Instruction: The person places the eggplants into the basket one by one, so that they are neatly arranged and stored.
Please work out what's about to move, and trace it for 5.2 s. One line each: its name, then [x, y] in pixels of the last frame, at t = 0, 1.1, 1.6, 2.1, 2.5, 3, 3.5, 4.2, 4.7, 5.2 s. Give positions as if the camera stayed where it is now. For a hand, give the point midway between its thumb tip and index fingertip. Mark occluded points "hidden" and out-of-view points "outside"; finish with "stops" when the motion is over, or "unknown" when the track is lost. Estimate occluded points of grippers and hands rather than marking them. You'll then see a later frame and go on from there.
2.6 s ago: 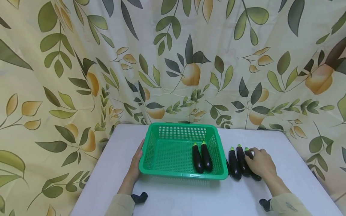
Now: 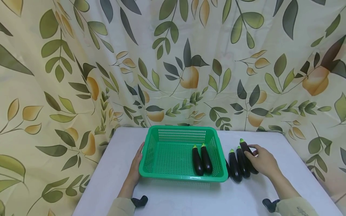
dark purple eggplant: [249, 157] [238, 151] [233, 149] [226, 149] [221, 148] [214, 149] [208, 150] [201, 152] [198, 153] [193, 155]
right hand: [254, 149] [242, 143] [237, 140] [230, 139] [224, 140] [218, 140] [212, 141] [205, 143] [202, 144] [197, 146]

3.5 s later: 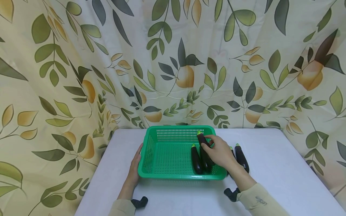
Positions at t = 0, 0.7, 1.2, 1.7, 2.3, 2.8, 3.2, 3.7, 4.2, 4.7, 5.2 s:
dark purple eggplant: [205, 149] [199, 151] [196, 151] [191, 154] [188, 155] [186, 156] [186, 158] [186, 159] stops
right hand: [209, 140] [203, 142] [200, 142] [195, 145] [192, 146] [190, 148] [190, 149] [190, 151] stops

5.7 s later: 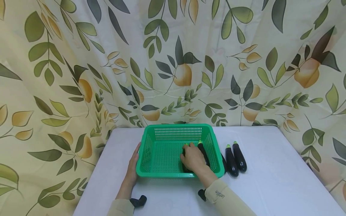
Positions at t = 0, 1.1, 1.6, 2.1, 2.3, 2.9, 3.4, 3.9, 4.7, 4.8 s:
right hand: [188, 150] [197, 144] [209, 140] [220, 139] [226, 139] [237, 144] [242, 148] [245, 150] stops

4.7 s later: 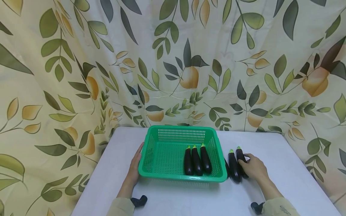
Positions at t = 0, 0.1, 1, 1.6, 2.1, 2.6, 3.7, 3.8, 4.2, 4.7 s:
dark purple eggplant: [242, 163] [242, 162] [242, 160] [240, 156] [238, 153] [231, 152] [215, 152] [213, 151] [207, 152] [200, 154]
right hand: [249, 156] [249, 156] [249, 153] [246, 151] [243, 147] [236, 145] [220, 145] [218, 145] [211, 144] [205, 147]

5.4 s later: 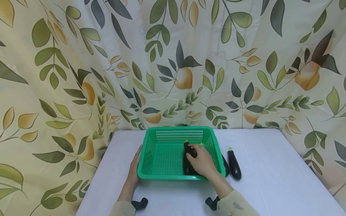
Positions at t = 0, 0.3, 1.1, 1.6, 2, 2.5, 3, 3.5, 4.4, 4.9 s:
dark purple eggplant: [190, 156] [187, 157] [181, 158] [180, 158] [180, 159] [179, 159] stops
right hand: [193, 149] [189, 151] [183, 151] [181, 153] [181, 154] [181, 155] [180, 156] [180, 155] [180, 152] [188, 149]

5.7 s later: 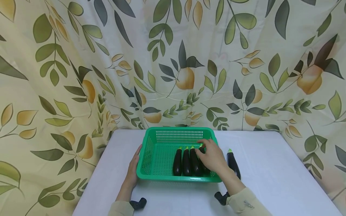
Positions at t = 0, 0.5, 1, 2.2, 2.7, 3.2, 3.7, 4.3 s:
dark purple eggplant: [233, 165] [233, 165] [233, 165] [233, 165] [233, 165] [233, 165] [233, 163] [232, 158]
right hand: [203, 145] [215, 144] [226, 146] [238, 156] [238, 158] [238, 158] [238, 156] [237, 151]

